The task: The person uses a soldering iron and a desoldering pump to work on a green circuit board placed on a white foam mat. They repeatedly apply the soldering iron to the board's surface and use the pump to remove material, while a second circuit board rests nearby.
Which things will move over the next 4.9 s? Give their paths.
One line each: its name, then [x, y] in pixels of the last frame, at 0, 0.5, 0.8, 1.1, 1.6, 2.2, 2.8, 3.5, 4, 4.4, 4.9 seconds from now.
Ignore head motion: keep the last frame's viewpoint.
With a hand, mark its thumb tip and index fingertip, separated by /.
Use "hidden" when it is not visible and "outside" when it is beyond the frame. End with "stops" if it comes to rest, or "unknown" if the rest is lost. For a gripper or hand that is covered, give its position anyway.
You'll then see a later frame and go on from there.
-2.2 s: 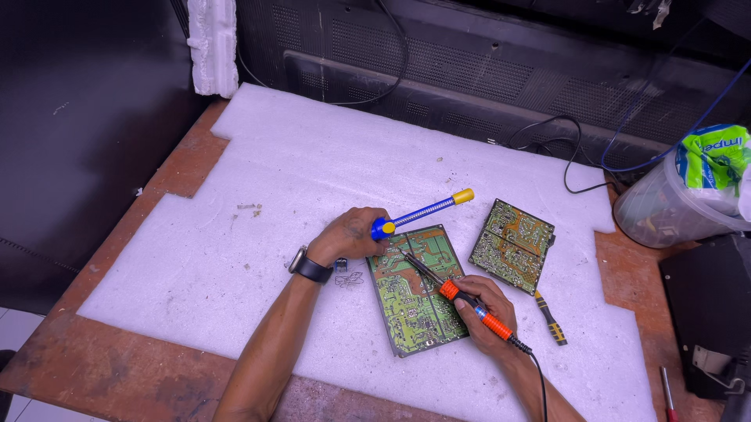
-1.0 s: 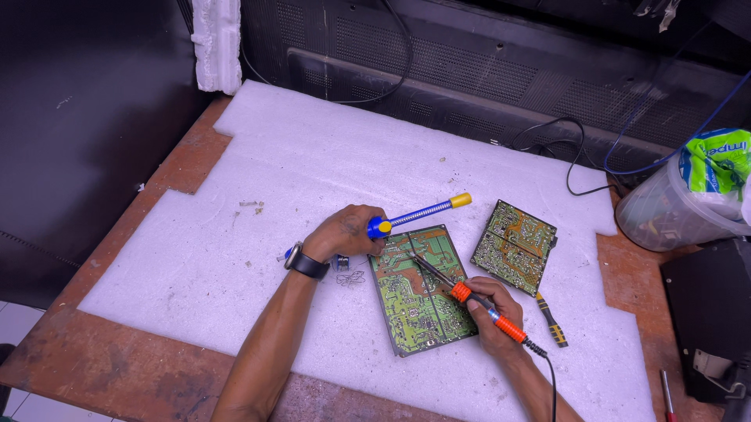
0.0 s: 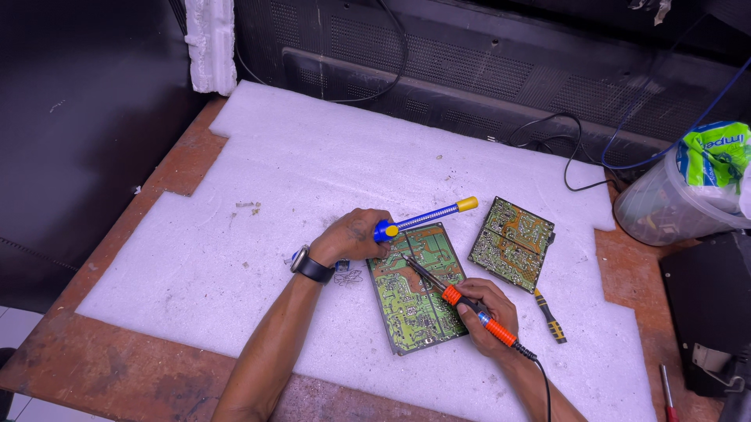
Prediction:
orange soldering iron: [468, 306] [462, 311] [466, 308] [467, 308] [459, 312] stops
right hand: [461, 305]/[459, 290] [456, 311]/[454, 296] [459, 308]/[457, 294] [461, 308]/[458, 292] [454, 313]/[452, 297] stops

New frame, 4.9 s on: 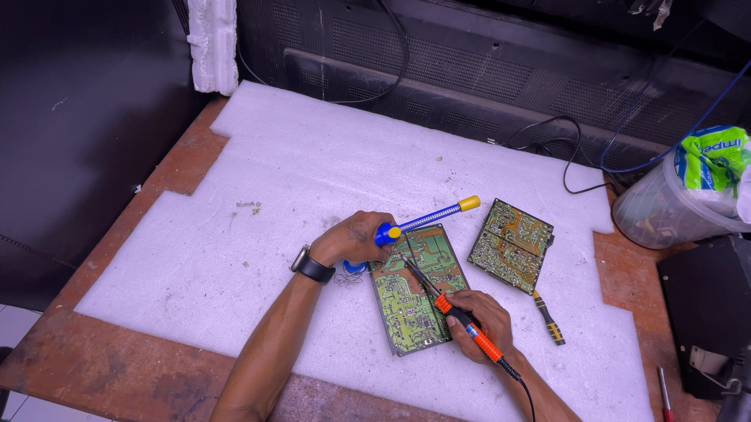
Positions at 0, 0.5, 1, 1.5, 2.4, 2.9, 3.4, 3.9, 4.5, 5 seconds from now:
blue and yellow desoldering pump: [387, 234] [387, 234] [388, 234] [391, 235] [373, 222] stops
left hand: [387, 256]/[395, 238] [389, 256]/[396, 237] [388, 257]/[396, 241] [392, 257]/[400, 235] [377, 244]/[381, 223] [382, 258]/[381, 228] [378, 253]/[380, 226] stops

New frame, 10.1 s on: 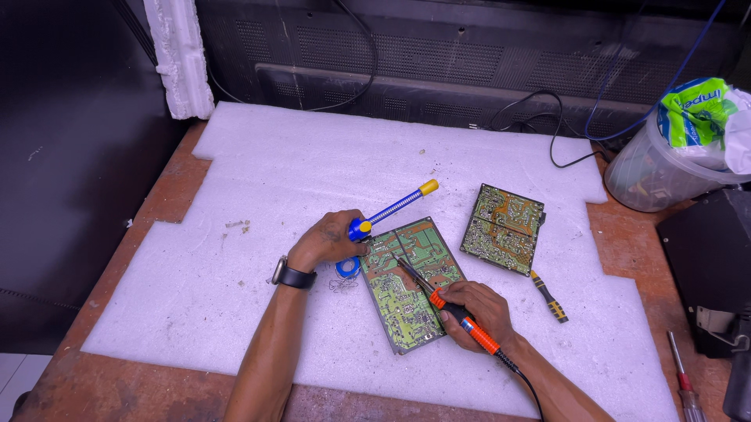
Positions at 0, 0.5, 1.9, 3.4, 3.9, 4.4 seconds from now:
orange soldering iron: [452, 311] [453, 309] [442, 316] [448, 335] stops
left hand: [368, 250]/[364, 231] [368, 250]/[364, 232] [369, 252]/[366, 228] [365, 256]/[378, 237] stops
right hand: [444, 310]/[441, 297] [445, 309]/[442, 297] [434, 315]/[432, 304] [442, 339]/[442, 327] stops

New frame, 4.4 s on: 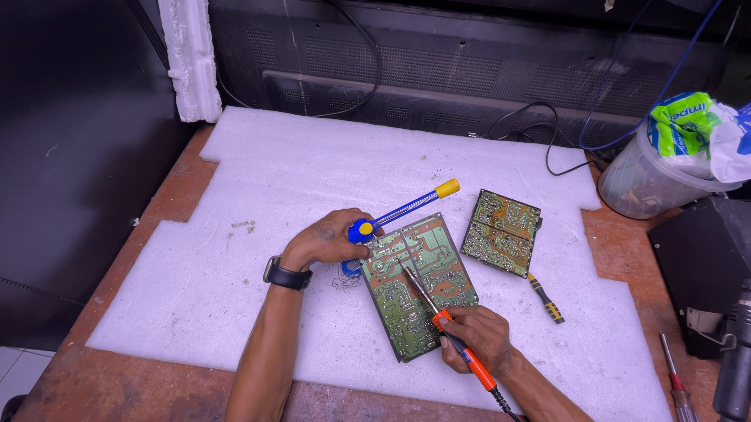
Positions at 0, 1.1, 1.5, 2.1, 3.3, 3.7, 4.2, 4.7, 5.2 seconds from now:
orange soldering iron: [451, 332] [448, 326] [449, 325] [445, 324] [437, 310] stops
right hand: [446, 335]/[443, 325] [441, 327]/[442, 316] [442, 326]/[442, 315] [437, 325]/[438, 313] [431, 313]/[432, 301] stops

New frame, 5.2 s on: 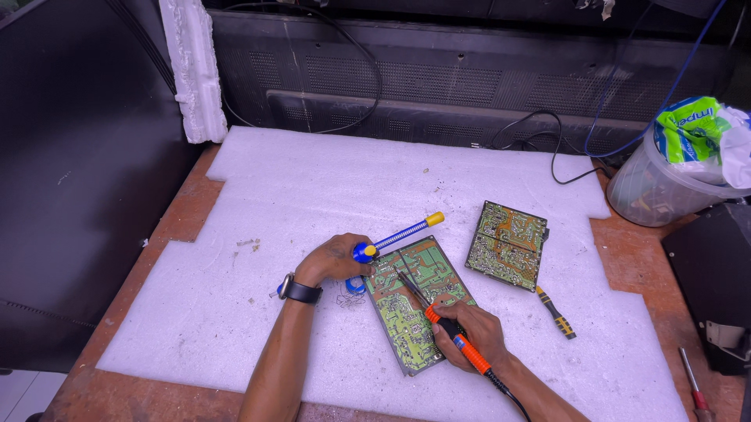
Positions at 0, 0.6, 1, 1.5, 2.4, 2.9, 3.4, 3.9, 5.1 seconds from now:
orange soldering iron: [445, 325] [442, 325] [444, 326] [444, 321] [448, 323] [517, 293] [550, 325] [529, 338] [449, 323]
blue and yellow desoldering pump: [365, 252] [364, 253] [364, 253] [364, 252] [357, 235] [348, 277] [426, 352] [461, 372] [365, 201]
left hand: [374, 272]/[374, 255] [374, 272]/[374, 256] [373, 272]/[374, 257] [374, 272]/[375, 255] [374, 247]/[369, 227] [354, 284]/[358, 266] [428, 342]/[441, 340] [483, 364]/[489, 364] [374, 201]/[371, 179]
right hand: [436, 326]/[437, 313] [433, 325]/[432, 313] [435, 326]/[434, 315] [435, 322]/[435, 310] [437, 323]/[437, 310] [508, 282]/[515, 268] [543, 317]/[533, 298] [521, 325]/[512, 311] [436, 322]/[444, 310]

